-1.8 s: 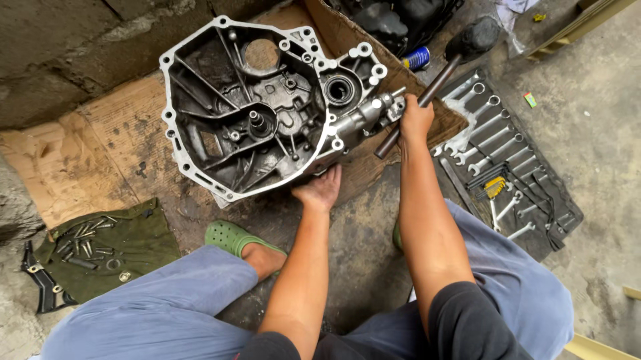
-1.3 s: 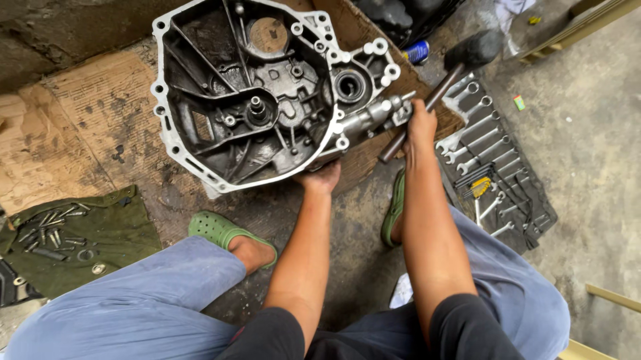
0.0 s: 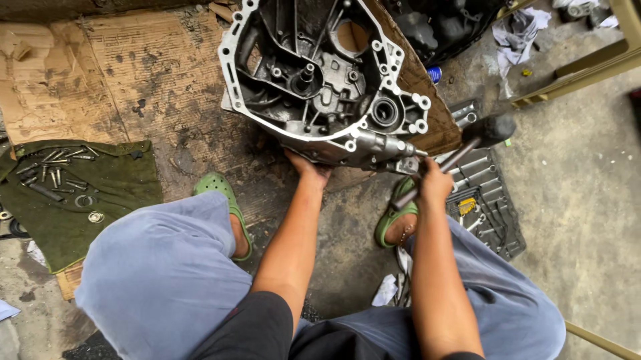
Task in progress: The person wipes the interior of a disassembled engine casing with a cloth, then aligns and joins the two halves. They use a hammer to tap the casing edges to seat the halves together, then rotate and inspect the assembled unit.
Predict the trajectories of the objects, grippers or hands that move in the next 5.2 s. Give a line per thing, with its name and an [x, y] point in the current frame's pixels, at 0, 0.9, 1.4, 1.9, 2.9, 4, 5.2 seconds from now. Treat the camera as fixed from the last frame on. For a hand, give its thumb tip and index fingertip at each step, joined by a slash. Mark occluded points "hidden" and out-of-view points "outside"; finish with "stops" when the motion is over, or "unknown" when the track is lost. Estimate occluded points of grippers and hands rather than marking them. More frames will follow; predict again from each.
silver metal gearbox casing: [320, 85] [354, 105] [355, 87] [353, 92] [360, 80] [359, 78] [345, 66]
black rubber mallet: [458, 157] [368, 67] [378, 44] [379, 53] [369, 67] [392, 61] [406, 105]
left hand: [276, 139]/[315, 122] [262, 104]/[287, 110] [277, 132]/[318, 152] [280, 136]/[313, 134] [298, 127]/[327, 122] [291, 128]/[320, 122] [278, 112]/[305, 106]
right hand: [432, 151]/[433, 156] [377, 76]/[371, 93] [378, 40]/[377, 71] [381, 54]/[381, 81] [392, 61]/[375, 84] [402, 61]/[391, 85] [431, 130]/[417, 159]

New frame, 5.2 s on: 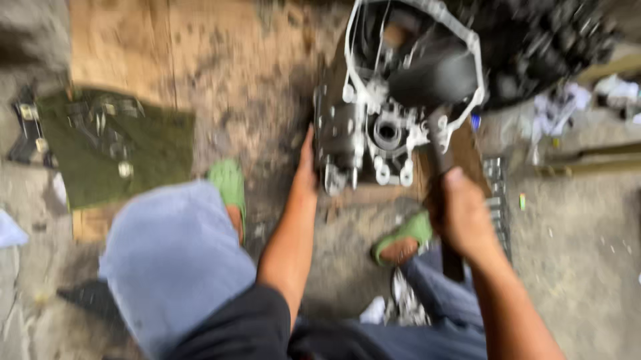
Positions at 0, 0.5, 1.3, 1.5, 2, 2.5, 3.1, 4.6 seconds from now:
silver metal gearbox casing: [389, 90] [375, 94] [335, 95] [338, 94] [363, 107] [380, 103] [384, 98] [375, 97]
black rubber mallet: [439, 145] [433, 168] [541, 132] [462, 124] [527, 39] [430, 26] [438, 121] [465, 155]
left hand: [313, 115]/[339, 116] [301, 119]/[326, 119] [272, 116]/[295, 113] [273, 114]/[298, 115] [288, 122]/[314, 122] [307, 118]/[337, 121] [309, 118]/[337, 119] [303, 121]/[330, 120]
right hand: [456, 175]/[434, 198] [433, 189]/[408, 206] [499, 149]/[459, 155] [459, 113]/[428, 135] [531, 24]/[485, 47] [441, 22]/[419, 58] [449, 123]/[424, 145] [454, 204]/[423, 214]

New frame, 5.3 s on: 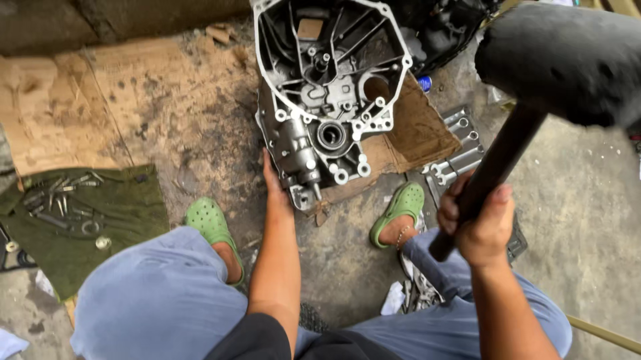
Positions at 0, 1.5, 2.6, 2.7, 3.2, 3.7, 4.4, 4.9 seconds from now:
silver metal gearbox casing: [324, 98] [305, 100] [294, 114] [291, 112] [283, 107] [288, 111] [304, 129] [299, 135]
black rubber mallet: [521, 130] [385, 187] [374, 205] stops
left hand: [262, 135]/[287, 127] [247, 145]/[270, 135] [236, 156]/[253, 147] [237, 159]/[255, 151] [189, 143]/[216, 156] [215, 86]/[211, 96] [226, 102]/[228, 110] [215, 114]/[220, 127]
right hand: [494, 186]/[452, 191] [383, 189]/[368, 201] [369, 110]/[379, 99] [367, 107]/[376, 97] [354, 96]/[360, 85] [351, 85]/[355, 77] [396, 109]/[367, 114] [391, 126]/[366, 129]

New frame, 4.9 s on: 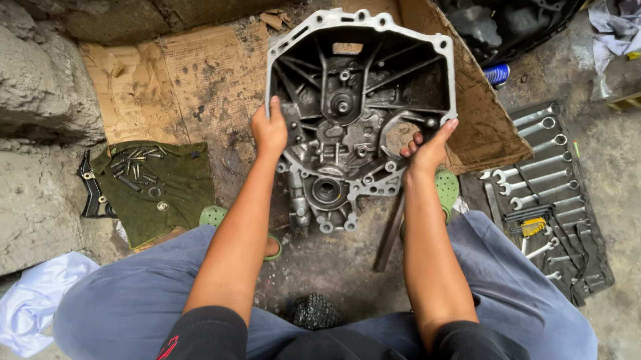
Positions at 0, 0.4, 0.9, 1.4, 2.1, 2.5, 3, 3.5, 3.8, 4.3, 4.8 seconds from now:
silver metal gearbox casing: [353, 122] [351, 123] [304, 137] [288, 121] [267, 113] [262, 106] [266, 103] [250, 124] [229, 152] [253, 162] [270, 171]
left hand: [273, 96]/[278, 109] [271, 114]/[277, 126] [237, 139]/[245, 145] [266, 120]/[263, 118] [227, 121]/[235, 120] [253, 142]/[251, 133] [280, 123]/[249, 129] [269, 167]/[229, 168] [254, 219]/[209, 227] [282, 242]/[245, 237] [301, 253]/[271, 245]
right hand: [456, 119]/[428, 120] [455, 109]/[427, 113] [377, 132]/[373, 128] [323, 110]/[335, 105] [240, 117]/[270, 105] [230, 109]/[254, 92] [395, 141]/[376, 140] [356, 95]/[345, 104] [325, 77]/[321, 87] [322, 74]/[302, 86] [311, 85]/[309, 100]

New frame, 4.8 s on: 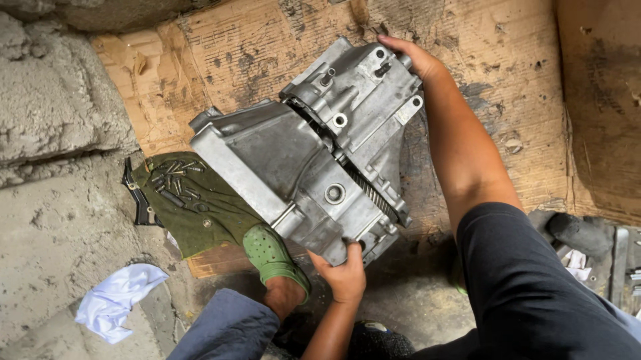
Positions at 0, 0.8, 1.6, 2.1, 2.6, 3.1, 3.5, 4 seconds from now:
silver metal gearbox casing: [320, 148] [363, 133] [416, 142] [372, 142] [327, 140] [355, 130] [332, 127] [342, 101]
left hand: [350, 242]/[320, 229] [311, 205]/[295, 178] [370, 222]/[354, 196] [314, 196]/[300, 172] [258, 189]/[248, 161] [299, 182]/[278, 159] [252, 149]/[231, 146] [265, 107]/[256, 114]
right hand: [376, 35]/[371, 52] [470, 100]/[443, 94] [511, 118]/[484, 113] [467, 117]/[446, 113] [447, 124]/[429, 123] [496, 88]/[468, 90] [506, 85]/[467, 88] [483, 43]/[490, 41]

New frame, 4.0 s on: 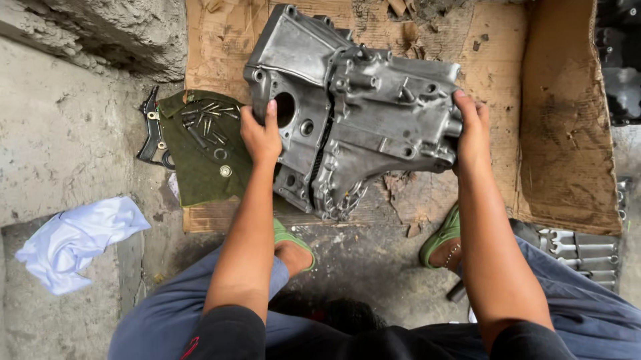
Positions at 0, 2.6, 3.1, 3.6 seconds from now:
silver metal gearbox casing: [346, 112] [344, 129] [325, 119] [310, 119]
left hand: [273, 99]/[258, 104] [370, 78]/[320, 79] [314, 91]/[268, 66] [276, 99]/[230, 62]

